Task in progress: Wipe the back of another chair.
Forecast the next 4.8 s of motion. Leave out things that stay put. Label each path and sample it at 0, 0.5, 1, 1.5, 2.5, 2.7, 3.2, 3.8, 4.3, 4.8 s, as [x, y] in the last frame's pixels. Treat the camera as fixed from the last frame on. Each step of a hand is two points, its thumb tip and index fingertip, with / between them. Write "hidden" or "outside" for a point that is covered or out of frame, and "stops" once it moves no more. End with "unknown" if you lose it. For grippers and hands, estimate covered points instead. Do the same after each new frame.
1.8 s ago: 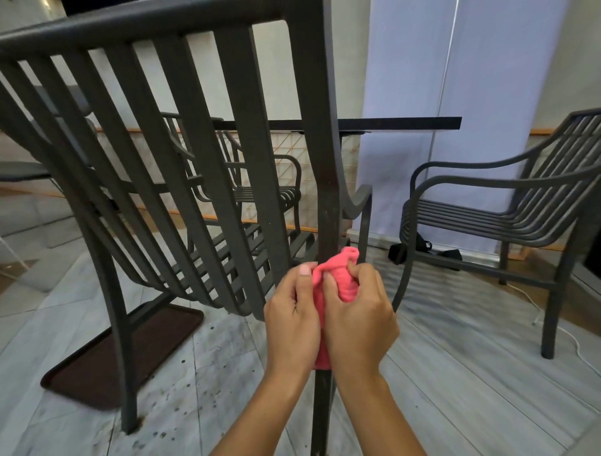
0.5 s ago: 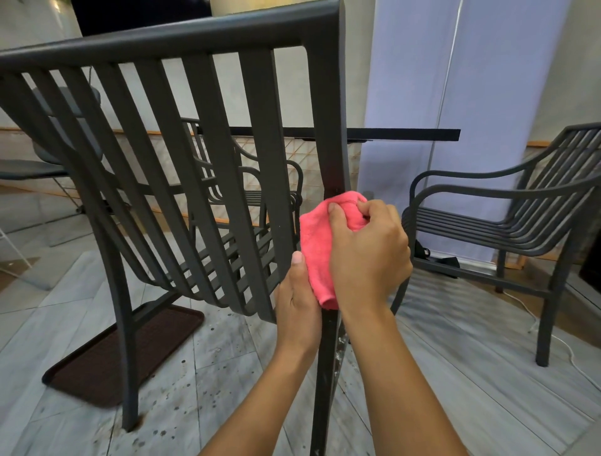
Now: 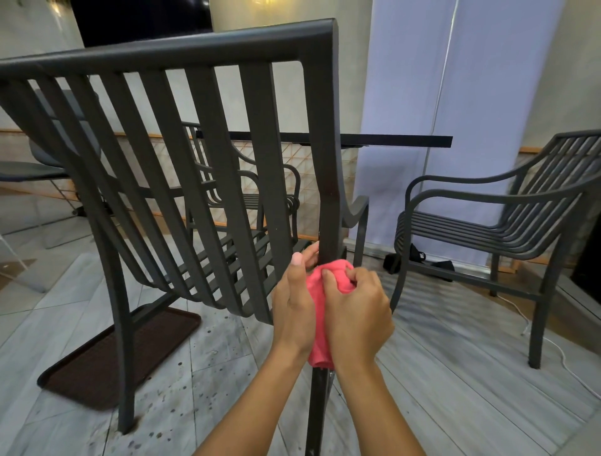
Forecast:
pink cleaning cloth: [326, 301] [334, 305] [319, 234] [318, 283] [326, 345] [332, 341] [317, 292] [318, 315] [323, 334] [326, 369]
left hand: [298, 254]/[324, 238] [304, 265]/[322, 253] [302, 281]/[333, 275] [297, 281]/[329, 279] [299, 292]/[321, 275] [295, 302]/[315, 288] [290, 304]/[325, 333] [289, 312]/[316, 338] [300, 325]/[308, 314] [323, 316]/[317, 302]
right hand: [330, 266]/[342, 276] [340, 267]/[352, 265] [330, 180]/[353, 195] [327, 241]/[345, 256] [323, 323]/[337, 317] [339, 317]/[351, 308] [313, 266]/[348, 258] [313, 304]/[342, 299] [311, 324]/[337, 320] [320, 343]/[339, 334]

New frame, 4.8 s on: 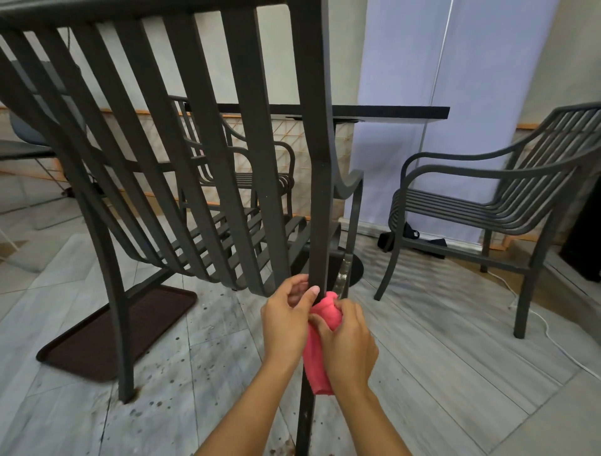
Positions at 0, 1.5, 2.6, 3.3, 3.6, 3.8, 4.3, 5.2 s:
pink cleaning cloth: [318, 337] [310, 366] [306, 377] [300, 394] [300, 406] [301, 407] [314, 435] [295, 432]
left hand: [315, 285]/[310, 272] [317, 288]/[313, 289] [312, 331]/[311, 333] [314, 332]/[312, 342] [314, 332]/[312, 340] [314, 333]/[312, 340] [305, 354]/[304, 355] [314, 372]/[307, 374]
right hand: [312, 312]/[331, 304] [304, 343]/[320, 332] [310, 351]/[328, 332] [306, 368]/[317, 368] [308, 377]/[318, 380] [310, 376]/[320, 375] [320, 396]/[329, 392] [305, 395]/[314, 387]

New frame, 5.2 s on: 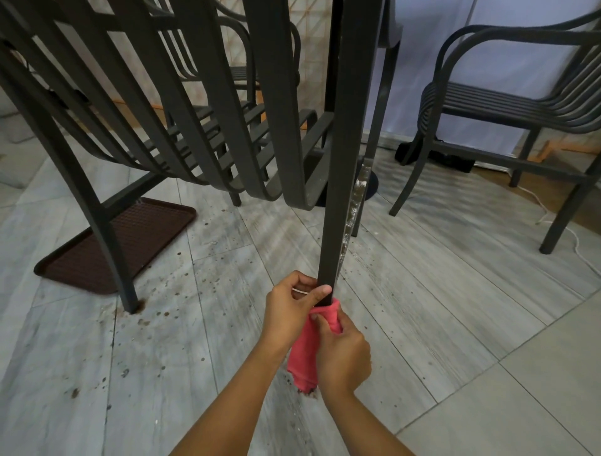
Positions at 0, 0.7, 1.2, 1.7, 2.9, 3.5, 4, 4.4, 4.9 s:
pink cleaning cloth: [308, 346] [317, 369] [319, 373] [310, 365] [316, 399] [304, 390] [301, 397] [302, 408] [307, 411]
left hand: [330, 286]/[322, 289] [326, 292]/[320, 286] [324, 311]/[317, 300] [322, 309]/[317, 304] [318, 330]/[309, 318] [319, 336]/[316, 337] [318, 336]/[314, 336] [318, 335]/[313, 336] [315, 335]/[311, 330]
right hand: [319, 310]/[329, 302] [322, 332]/[328, 327] [321, 336]/[327, 328] [315, 332]/[324, 320] [314, 363]/[320, 352] [313, 354]/[316, 361] [310, 361]/[316, 367] [310, 368]/[315, 375] [321, 373]/[321, 371]

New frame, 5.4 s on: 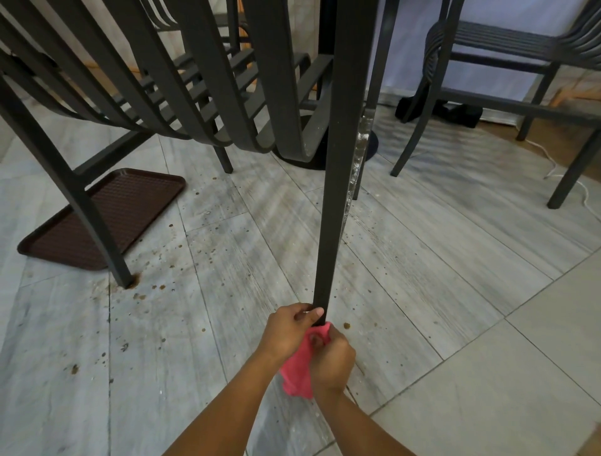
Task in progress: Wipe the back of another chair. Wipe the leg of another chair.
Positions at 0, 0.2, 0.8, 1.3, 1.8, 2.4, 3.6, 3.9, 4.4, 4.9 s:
pink cleaning cloth: [300, 363] [300, 364] [300, 374] [350, 353] [369, 332] [385, 295] [384, 182] [365, 223] [337, 223] [328, 209]
left hand: [318, 306]/[316, 303] [320, 302]/[316, 310] [322, 303]/[316, 309] [341, 335]/[336, 324] [372, 331]/[378, 306] [381, 295]/[398, 280] [351, 240]/[314, 219] [342, 239]/[342, 217] [344, 240]/[336, 226] [341, 239]/[327, 229]
right hand: [318, 330]/[313, 334] [323, 332]/[312, 334] [321, 339]/[316, 346] [351, 317]/[357, 313] [380, 297]/[392, 301] [385, 315]/[357, 263] [379, 191]/[370, 150] [351, 212]/[331, 195] [339, 246]/[323, 213] [352, 253]/[329, 217]

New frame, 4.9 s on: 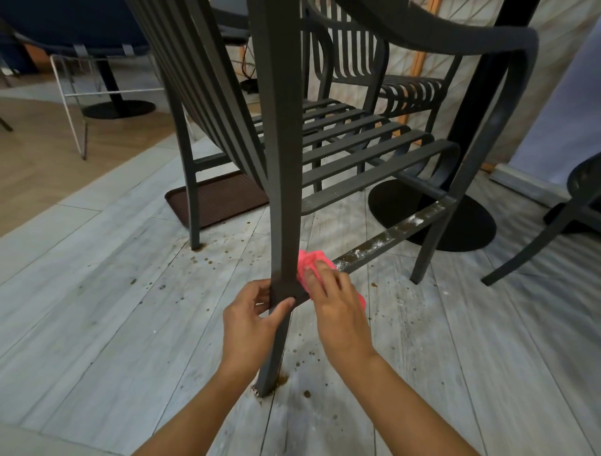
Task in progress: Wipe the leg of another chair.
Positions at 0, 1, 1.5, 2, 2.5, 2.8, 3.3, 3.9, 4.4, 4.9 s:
pink cleaning cloth: [316, 267] [330, 255] [346, 242] [329, 254] [333, 255] [350, 245] [356, 241] [349, 248] [362, 238] [379, 229]
left hand: [294, 297]/[283, 280] [306, 299]/[281, 271] [322, 311]/[328, 266] [321, 298]/[329, 260] [325, 297]/[328, 267] [321, 303]/[323, 272] [329, 296]/[326, 261] [348, 275]/[347, 231] [339, 278]/[347, 250] [340, 272]/[348, 240]
right hand: [318, 320]/[309, 274] [337, 284]/[329, 247] [347, 266]/[344, 233] [333, 281]/[325, 251] [340, 282]/[331, 251] [354, 278]/[349, 245] [361, 263]/[355, 237] [345, 272]/[339, 246] [376, 269]/[358, 240] [385, 258]/[371, 231]

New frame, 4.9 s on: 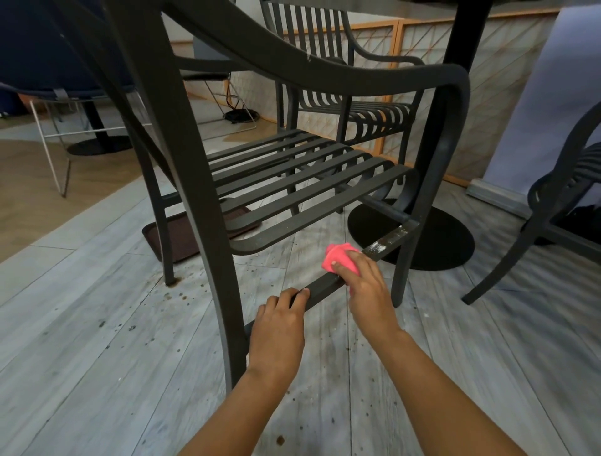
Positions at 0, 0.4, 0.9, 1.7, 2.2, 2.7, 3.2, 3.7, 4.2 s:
pink cleaning cloth: [340, 259] [359, 257] [324, 267] [341, 263] [358, 253] [379, 237] [370, 235] [366, 244] [383, 234]
left hand: [299, 308]/[306, 274] [309, 298]/[306, 275] [315, 291]/[313, 272] [315, 290]/[313, 275] [315, 292]/[313, 277] [328, 292]/[319, 275] [365, 266]/[362, 244] stops
right hand: [348, 289]/[331, 262] [364, 263]/[359, 235] [317, 276]/[323, 248] [345, 288]/[330, 265] [364, 276]/[351, 253] [385, 245]/[375, 226] [374, 246]/[362, 226] [372, 274]/[358, 244] [385, 264]/[376, 235]

